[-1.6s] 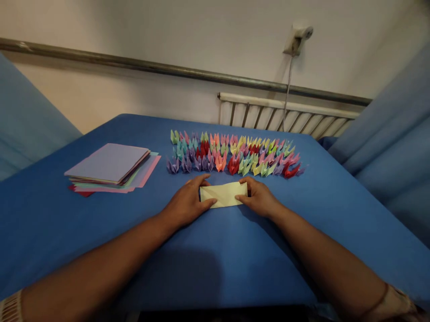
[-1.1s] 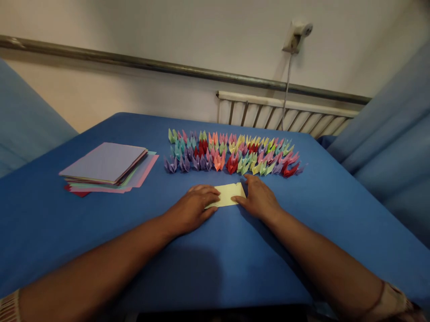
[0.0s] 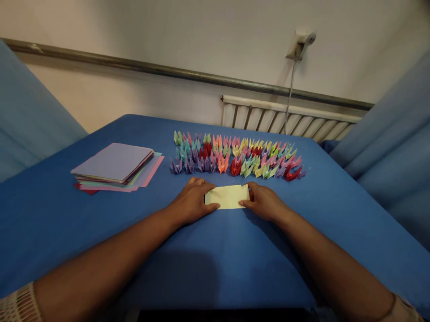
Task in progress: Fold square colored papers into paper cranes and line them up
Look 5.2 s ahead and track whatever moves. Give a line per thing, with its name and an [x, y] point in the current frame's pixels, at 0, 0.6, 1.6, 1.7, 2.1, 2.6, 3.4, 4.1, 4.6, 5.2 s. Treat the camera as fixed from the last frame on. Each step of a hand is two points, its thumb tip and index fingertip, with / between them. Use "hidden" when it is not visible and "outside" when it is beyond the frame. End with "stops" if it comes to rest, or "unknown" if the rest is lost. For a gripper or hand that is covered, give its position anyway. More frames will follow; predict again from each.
pale yellow origami paper: [227, 197] [226, 197] [227, 194] [227, 192] [226, 191] [223, 191] [221, 191] stops
left hand: [218, 205]/[217, 189] [218, 204]/[218, 184] [217, 189]/[214, 189] [216, 187]/[214, 187] [215, 183]/[213, 185] [215, 181]/[211, 182] stops
right hand: [242, 202]/[244, 192] [238, 203]/[240, 184] [240, 187]/[245, 186] [241, 187]/[246, 185] [243, 185]/[246, 185] [244, 184]/[245, 189] [242, 190]/[245, 188] [239, 193]/[244, 193] stops

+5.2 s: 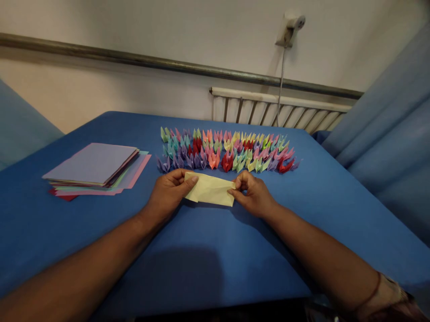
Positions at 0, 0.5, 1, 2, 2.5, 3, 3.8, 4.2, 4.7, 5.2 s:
pale yellow origami paper: [210, 189] [209, 189] [209, 189] [209, 190] [209, 191] [210, 199] [216, 200] stops
left hand: [201, 179]/[199, 179] [201, 178]/[199, 178] [201, 178]/[199, 178] [201, 178]/[199, 178] [201, 177]/[198, 177] [205, 182]/[202, 184] [206, 188]/[208, 170] [206, 191]/[213, 174] [211, 221]/[207, 189] [207, 234]/[219, 220]
right hand: [230, 192]/[237, 189] [229, 191]/[235, 191] [234, 190]/[233, 194] [230, 193]/[237, 192] [228, 191]/[225, 186] [221, 198]/[223, 195] [220, 203]/[214, 188] [213, 219]/[208, 196] [220, 212]/[213, 197] [223, 208]/[215, 195]

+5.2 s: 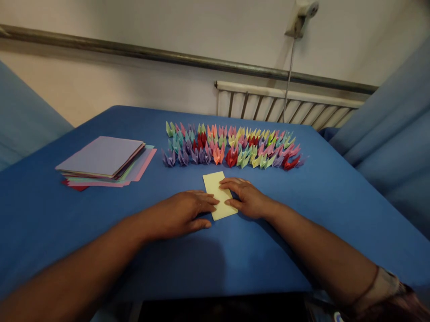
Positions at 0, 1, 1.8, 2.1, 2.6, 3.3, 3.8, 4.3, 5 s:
pale yellow origami paper: [220, 195] [222, 195] [215, 196] [216, 192] [219, 187] [212, 188] stops
left hand: [211, 226]/[222, 213] [219, 223]/[219, 183] [202, 194]/[212, 194] [199, 194]/[206, 197] [211, 197]/[212, 187] [210, 209]/[217, 180] [212, 240]/[212, 195] [206, 210]/[208, 195] [204, 194]/[198, 185]
right hand: [227, 203]/[218, 189] [224, 201]/[219, 184] [224, 209]/[212, 197] [224, 219]/[215, 189] [233, 192]/[232, 192] [212, 216]/[206, 193] [226, 191]/[226, 180] [218, 190]/[228, 174] [220, 191]/[224, 173]

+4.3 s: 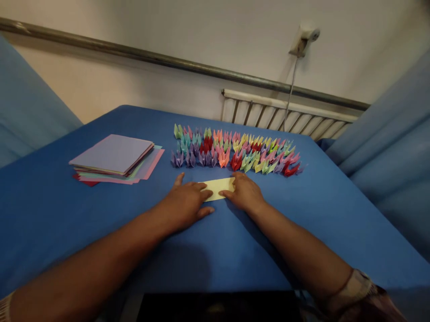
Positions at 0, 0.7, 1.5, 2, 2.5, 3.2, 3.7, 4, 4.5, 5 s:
pale yellow origami paper: [216, 190] [217, 190] [218, 187] [219, 187] [220, 189] [217, 189] [220, 188] [223, 187] [220, 170] [229, 167]
left hand: [211, 209]/[213, 195] [209, 195]/[204, 186] [213, 197]/[210, 181] [214, 198]/[212, 176] [221, 200]/[223, 173] [207, 235]/[198, 205] [223, 196]/[222, 176] [224, 205]/[227, 179] [215, 179]/[224, 176] [214, 170]/[203, 147]
right hand: [222, 192]/[232, 177] [224, 193]/[228, 175] [230, 183]/[232, 172] [225, 191]/[231, 169] [227, 188]/[233, 165] [240, 190]/[232, 176] [232, 186]/[234, 175] [232, 186]/[234, 175] [243, 165]/[234, 184] [238, 172]/[233, 169]

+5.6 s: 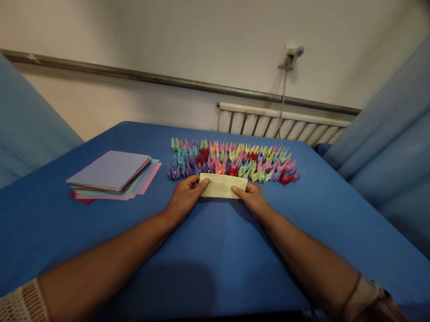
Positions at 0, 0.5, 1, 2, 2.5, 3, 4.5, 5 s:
pale yellow origami paper: [223, 186] [223, 183] [220, 182] [223, 195] [224, 194] [225, 190] [222, 198] [222, 199]
left hand: [212, 180]/[211, 184] [212, 182]/[211, 184] [212, 180]/[211, 179] [220, 199]/[217, 199] [222, 199]/[219, 194] [219, 196]/[213, 194] [220, 197]/[219, 189] [216, 198]/[220, 189]
right hand: [231, 188]/[229, 187] [238, 179]/[237, 186] [233, 187]/[231, 189] [223, 199]/[223, 199] [223, 199]/[220, 199] [224, 203]/[220, 197] [225, 195]/[229, 193] [227, 194]/[229, 188]

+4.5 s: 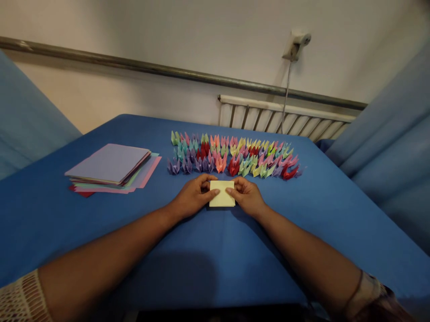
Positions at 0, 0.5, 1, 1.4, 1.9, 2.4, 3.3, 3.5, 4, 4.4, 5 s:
left hand: [220, 192]/[219, 184] [216, 193]/[220, 184] [216, 194]/[221, 186] [215, 210]/[222, 192] [215, 199]/[217, 197] [215, 193]/[214, 192] [222, 209]/[228, 204] [222, 209]/[228, 204] [227, 214]/[228, 203] [224, 211]/[227, 205] [223, 205]/[222, 205]
right hand: [225, 190]/[229, 187] [227, 189]/[229, 183] [230, 197]/[225, 186] [223, 208]/[225, 198] [227, 200]/[229, 202] [231, 199]/[228, 197] [233, 190]/[225, 184] [231, 190]/[222, 187] [234, 202]/[226, 199] [238, 200]/[228, 195] [234, 199]/[233, 201]

